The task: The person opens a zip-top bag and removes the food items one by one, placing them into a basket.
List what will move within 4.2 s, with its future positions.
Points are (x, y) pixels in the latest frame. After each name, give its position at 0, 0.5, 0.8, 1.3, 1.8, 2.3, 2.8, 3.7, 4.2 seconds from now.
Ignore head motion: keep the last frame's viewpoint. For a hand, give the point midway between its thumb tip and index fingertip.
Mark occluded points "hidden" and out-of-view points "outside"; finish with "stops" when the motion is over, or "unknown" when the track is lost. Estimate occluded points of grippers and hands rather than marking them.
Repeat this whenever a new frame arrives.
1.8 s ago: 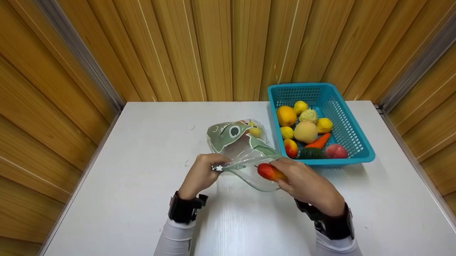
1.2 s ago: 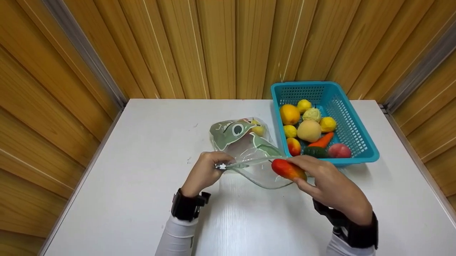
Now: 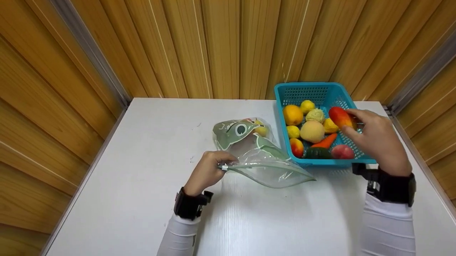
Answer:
red-orange mango: (342, 119) (339, 95) (333, 94) (328, 104) (328, 112) (324, 112) stops
right hand: (348, 121) (346, 99) (339, 98) (334, 106) (336, 109) (333, 110) (320, 103) (296, 140) (274, 173)

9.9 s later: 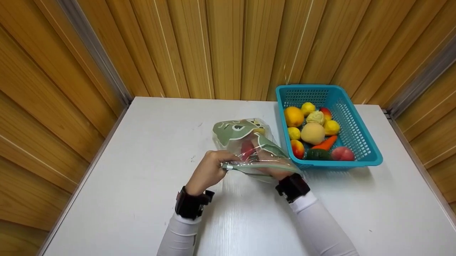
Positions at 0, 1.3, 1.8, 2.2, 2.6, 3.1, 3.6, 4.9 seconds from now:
red bell pepper: hidden (258, 163) (261, 168) (263, 170) (264, 173) (265, 176) (269, 181) (287, 171)

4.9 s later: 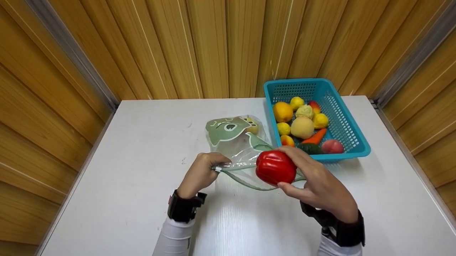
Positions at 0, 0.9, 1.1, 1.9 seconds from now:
red bell pepper: (276, 168) (304, 119) (307, 103) (287, 88)
right hand: (280, 169) (311, 119) (313, 103) (294, 87)

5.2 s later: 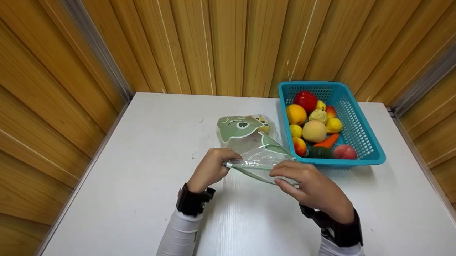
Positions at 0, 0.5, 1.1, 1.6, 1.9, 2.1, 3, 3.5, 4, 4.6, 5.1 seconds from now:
yellow-red apple: (262, 127) (262, 127) (262, 127) (262, 127) (262, 127) (262, 127) hidden hidden (263, 162) (268, 168) (271, 171)

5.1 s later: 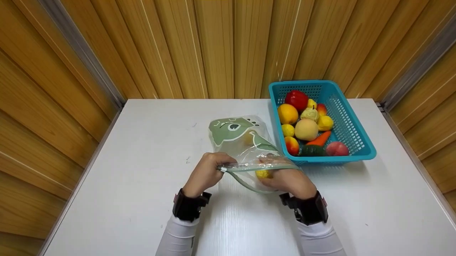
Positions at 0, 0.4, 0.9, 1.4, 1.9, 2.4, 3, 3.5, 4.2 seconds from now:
yellow-red apple: (264, 172) (266, 177) (271, 179) (276, 180) (295, 163) (333, 137) (336, 137) (331, 134) (331, 134)
right hand: (263, 173) (263, 175) (265, 180) (269, 179) (295, 163) (338, 134) (342, 135) (340, 137) (315, 144)

